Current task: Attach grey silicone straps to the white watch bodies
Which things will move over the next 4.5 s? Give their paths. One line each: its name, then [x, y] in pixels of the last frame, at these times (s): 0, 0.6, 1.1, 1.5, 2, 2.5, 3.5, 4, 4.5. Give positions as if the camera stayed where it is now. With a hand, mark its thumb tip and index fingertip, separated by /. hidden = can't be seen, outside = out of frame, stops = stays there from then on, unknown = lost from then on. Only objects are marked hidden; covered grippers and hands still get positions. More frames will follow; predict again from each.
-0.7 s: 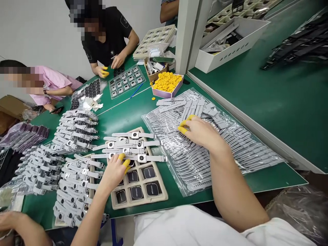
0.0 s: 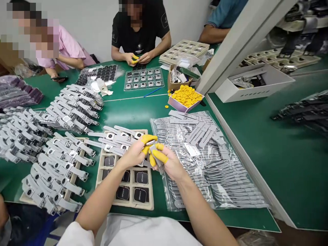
white watch body: [151, 144] [151, 146] [152, 146] [150, 147] [123, 133] [150, 148] stops
grey silicone strap: [156, 156] [154, 155] [154, 155] [153, 157] [136, 146] [148, 167] stops
left hand: [149, 146]/[158, 138] [149, 149]/[159, 142] [150, 149]/[156, 145] [149, 149]/[155, 146] [130, 130]/[129, 130] [146, 151]/[159, 141] [148, 151]/[159, 144] [150, 150]/[158, 145] [153, 151]/[159, 143]
right hand: [152, 150]/[151, 153] [153, 148]/[155, 153] [152, 147]/[156, 154] [152, 148]/[153, 153] [149, 150]/[149, 158] [149, 152]/[151, 156] [153, 148]/[159, 154] stops

